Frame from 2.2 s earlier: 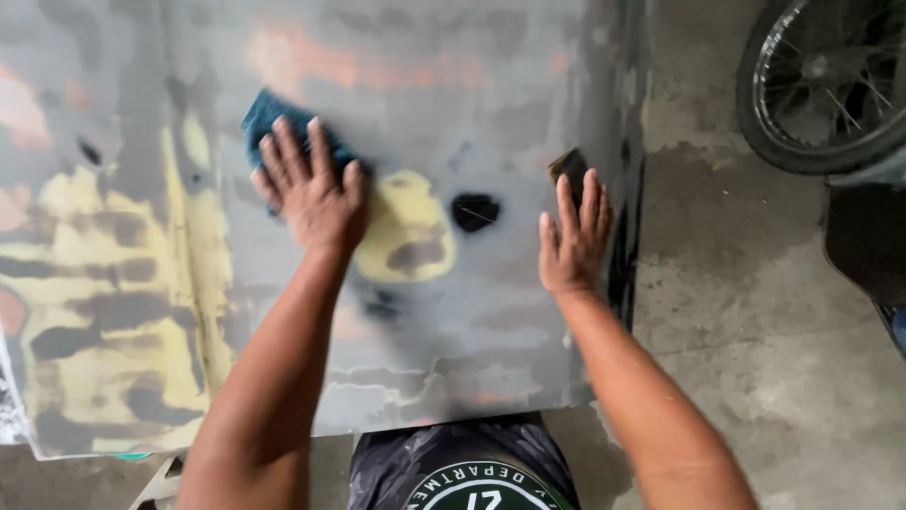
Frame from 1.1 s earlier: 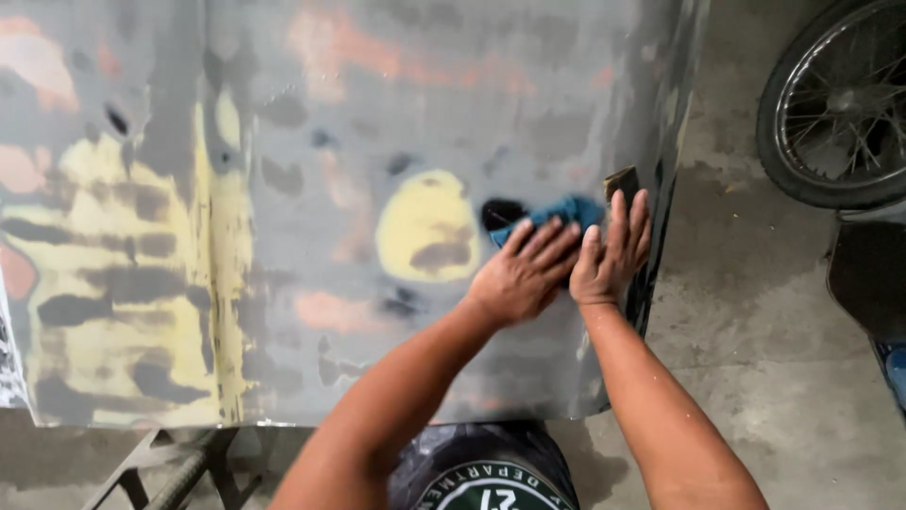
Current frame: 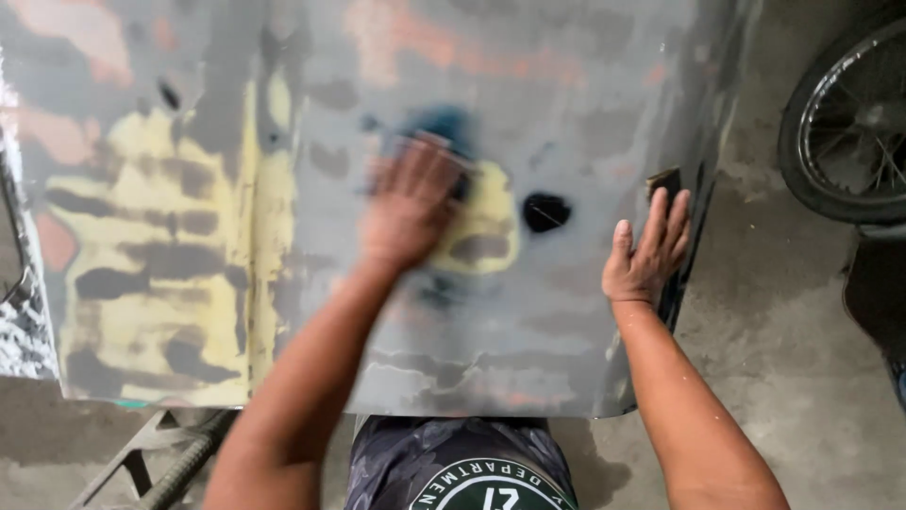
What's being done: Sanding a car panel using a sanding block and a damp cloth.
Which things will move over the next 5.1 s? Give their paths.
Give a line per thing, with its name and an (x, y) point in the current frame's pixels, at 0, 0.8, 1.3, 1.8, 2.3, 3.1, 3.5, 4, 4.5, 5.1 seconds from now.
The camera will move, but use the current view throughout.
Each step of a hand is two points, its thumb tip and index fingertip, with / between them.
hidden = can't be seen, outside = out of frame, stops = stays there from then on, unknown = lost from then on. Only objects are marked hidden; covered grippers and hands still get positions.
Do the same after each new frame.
blue cloth: (429, 149) (259, 168) (262, 171) stops
dark sanding block: (662, 203) (409, 221) (371, 205) (382, 130) (365, 125) (374, 271) (439, 149) (439, 155) (399, 146) (362, 258)
left hand: (451, 213)/(451, 168) (314, 204)/(284, 157) (312, 210)/(287, 160) stops
right hand: (622, 223)/(660, 191) (425, 257)/(396, 222) (395, 237)/(361, 203) (397, 189)/(381, 141) (389, 179)/(370, 128) (408, 317)/(380, 272) (422, 219)/(431, 163) (433, 226)/(440, 165) (393, 218)/(398, 157) (394, 280)/(366, 238)

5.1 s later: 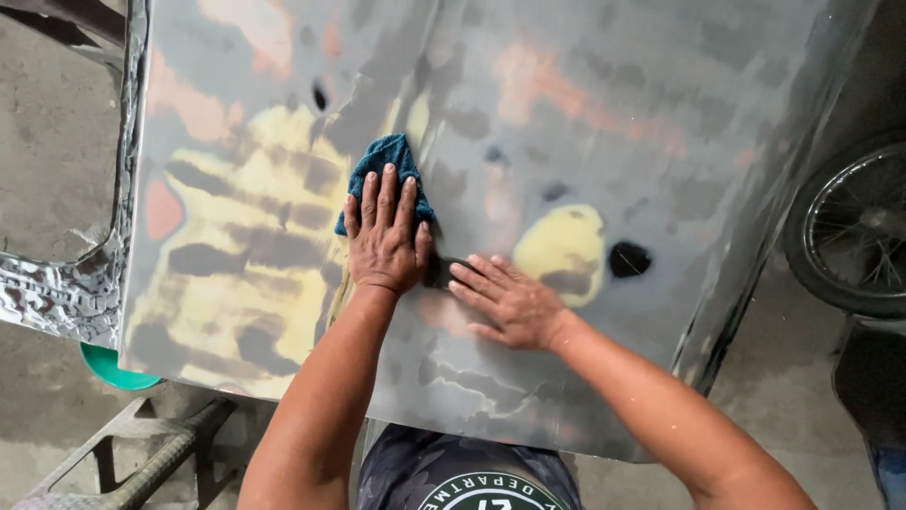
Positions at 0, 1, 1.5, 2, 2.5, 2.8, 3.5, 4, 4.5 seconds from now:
blue cloth: (386, 186) (382, 186) (384, 186) (383, 191) (385, 188) (386, 190) (450, 181) (458, 266) (579, 321)
dark sanding block: (453, 279) (452, 285) (454, 293) (456, 283) (460, 279) (592, 127) (563, 265) (677, 293) (679, 291)
left hand: (423, 226)/(410, 177) (422, 228)/(408, 179) (421, 226)/(407, 178) (422, 229)/(408, 181) (424, 229)/(411, 179) (424, 229)/(413, 181) (482, 230)/(475, 176) (475, 314)/(487, 268) (572, 370)/(602, 335)
right hand: (478, 304)/(463, 261) (483, 301)/(462, 267) (475, 330)/(457, 292) (471, 323)/(452, 283) (478, 312)/(463, 279) (564, 166)/(585, 124) (563, 302)/(561, 270) (653, 320)/(671, 292) (664, 317)/(679, 288)

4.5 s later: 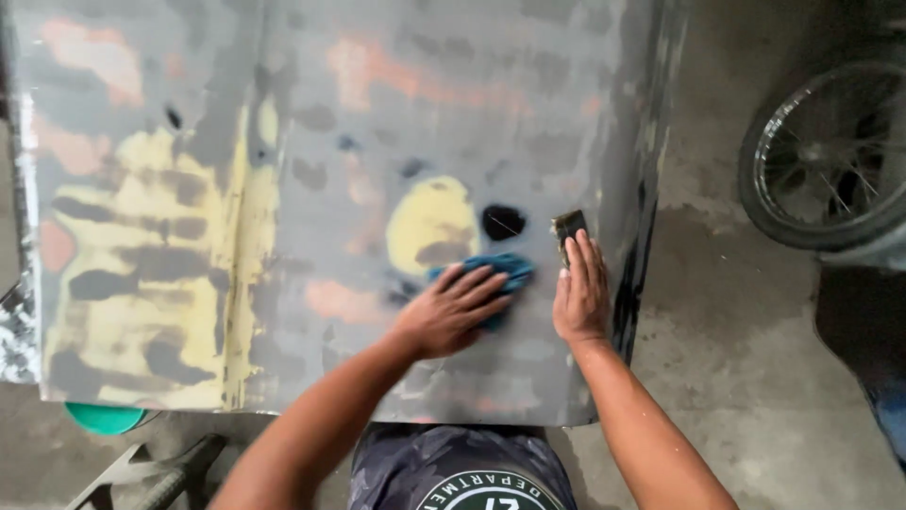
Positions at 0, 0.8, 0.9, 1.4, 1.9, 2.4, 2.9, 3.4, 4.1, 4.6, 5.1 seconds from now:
blue cloth: (481, 288) (308, 378) (305, 376) (301, 379) (300, 382) (302, 382) (305, 379) (301, 371) (466, 241) (520, 390) (551, 288)
dark sanding block: (573, 241) (446, 320) (519, 250) (500, 295) (497, 320) (470, 343) (411, 376) (388, 402) (566, 323) (608, 310) (604, 319)
left hand: (482, 336)/(505, 297) (342, 410)/(323, 371) (343, 412)/(326, 370) (323, 423)/(309, 370) (322, 426)/(308, 374) (325, 428)/(314, 376) (327, 420)/(314, 370) (339, 409)/(317, 359) (510, 258)/(480, 223) (536, 428)/(542, 386) (580, 329)/(578, 288)
right hand: (565, 269)/(571, 237) (465, 361)/(448, 322) (483, 293)/(501, 246) (467, 328)/(495, 288) (463, 348)/(493, 312) (438, 382)/(469, 336) (405, 418)/(408, 379) (389, 452)/(388, 406) (543, 366)/(564, 325) (584, 344)/(603, 307) (581, 358)/(597, 317)

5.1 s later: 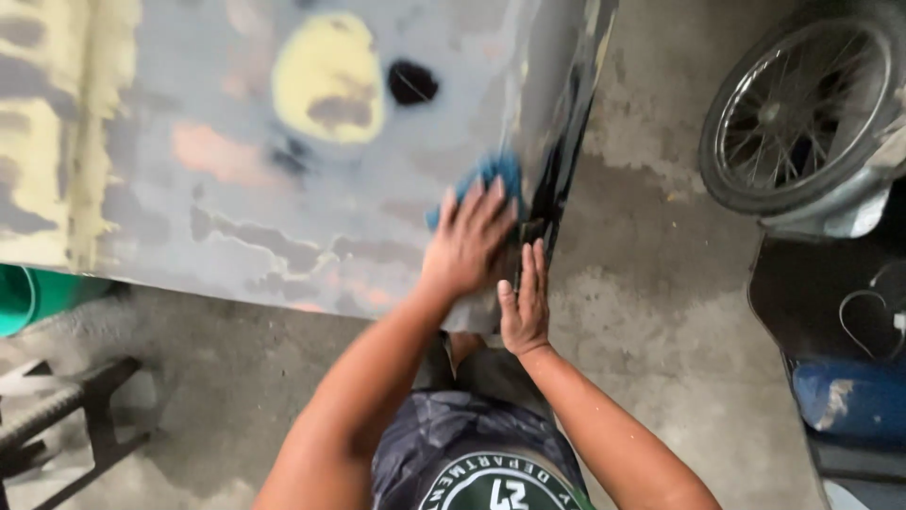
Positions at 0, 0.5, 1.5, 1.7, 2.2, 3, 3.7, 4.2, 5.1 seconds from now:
blue cloth: (481, 198) (363, 258) (487, 178) (440, 288) (396, 285) (353, 241) (389, 211) (382, 205) (381, 199)
dark sanding block: (534, 245) (432, 304) (583, 69) (490, 259) (510, 111) (455, 147) (451, 32) (429, 22) outside
left hand: (506, 250)/(511, 201) (403, 285)/(381, 245) (540, 204)/(502, 173) (486, 286)/(443, 275) (441, 278)/(398, 267) (389, 219)/(346, 217) (419, 197)/(379, 195) (415, 190)/(375, 186) (415, 187)/(375, 182)
right hand: (502, 283)/(528, 245) (422, 361)/(426, 308) (571, 139)/(577, 78) (521, 299)/(495, 257) (500, 166)/(503, 119) (482, 178)/(454, 143) (460, 94)/(449, 44) (443, 77)/(429, 25) (388, 50)/(378, 4)

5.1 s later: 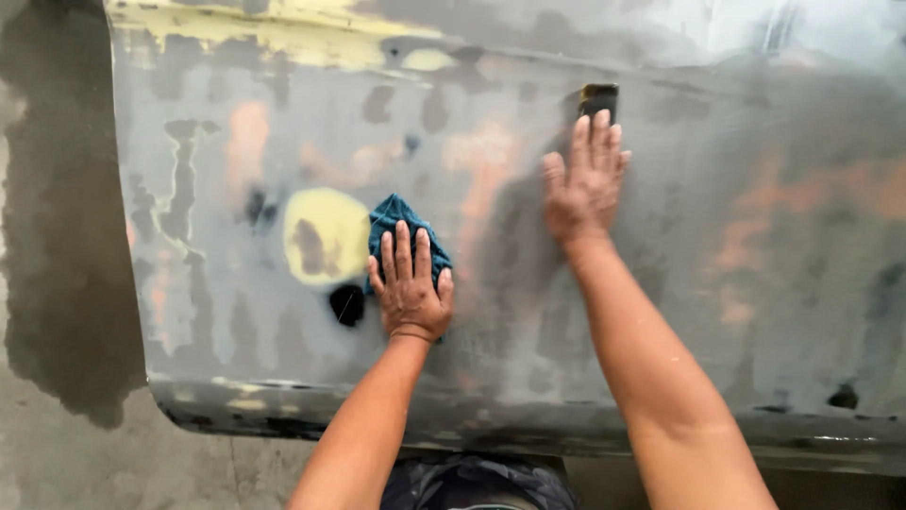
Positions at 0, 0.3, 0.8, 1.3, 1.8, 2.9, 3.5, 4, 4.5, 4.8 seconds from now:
blue cloth: (408, 249) (408, 251) (411, 245) (408, 252) (495, 225) (270, 327) (283, 320) (281, 320) (364, 324) (435, 291)
dark sanding block: (597, 116) (550, 139) (630, 149) (555, 216) (652, 281) (529, 356) (548, 383) (425, 382) (448, 353) (672, 260)
left hand: (444, 273)/(420, 231) (446, 272)/(421, 231) (449, 269)/(422, 228) (448, 271)/(420, 229) (526, 271)/(520, 217) (315, 327)/(274, 300) (327, 327)/(293, 291) (321, 331)/(287, 295) (404, 342)/(376, 304) (480, 310)/(451, 273)
right hand: (550, 156)/(585, 117) (516, 220)/(503, 176) (545, 215)/(558, 174) (540, 267)/(548, 227) (621, 314)/(640, 283) (511, 399)/(526, 358) (507, 420)/(536, 384) (414, 430)/(426, 384) (441, 401)/(458, 346) (629, 295)/(658, 257)

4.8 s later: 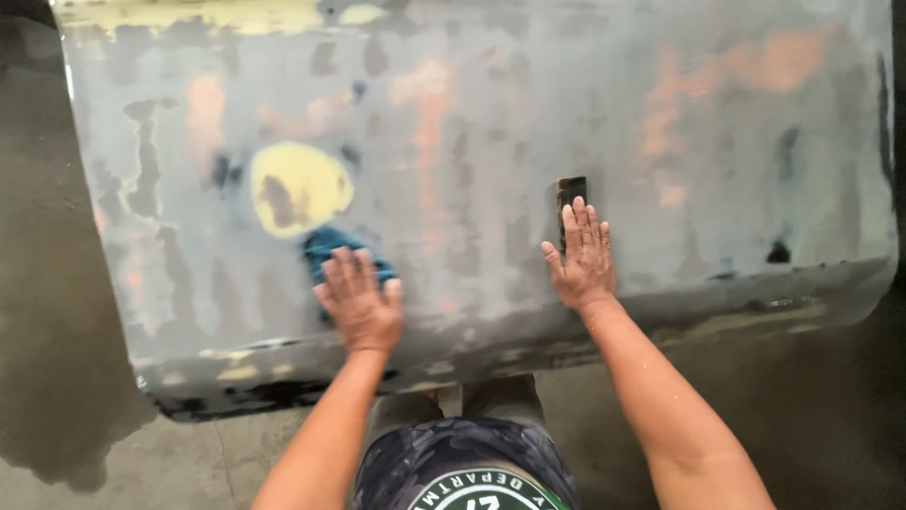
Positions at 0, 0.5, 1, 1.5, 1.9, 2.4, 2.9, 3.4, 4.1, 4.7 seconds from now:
blue cloth: (347, 271) (476, 246) (544, 206) (485, 61) (372, 168) (353, 195) (361, 189) (357, 181) (359, 176) (369, 178)
dark sanding block: (573, 210) (590, 163) (603, 159) (590, 148) (609, 152) (432, 251) (426, 220) (421, 145) (498, 187) (468, 289)
left hand: (396, 284)/(361, 252) (501, 281)/(497, 238) (555, 245)/(561, 200) (525, 97)/(508, 49) (414, 192)/(383, 162) (390, 207)/(359, 179) (396, 204)/(367, 177) (394, 197)/(364, 169) (396, 189)/(364, 161) (407, 192)/(376, 163)
right hand: (540, 250)/(561, 209) (564, 198)/(585, 161) (581, 192)/(601, 159) (556, 190)/(583, 150) (567, 191)/(602, 152) (444, 292)/(430, 247) (436, 261)/(424, 217) (444, 187)/(428, 144) (516, 219)/(524, 167) (491, 330)/(472, 286)

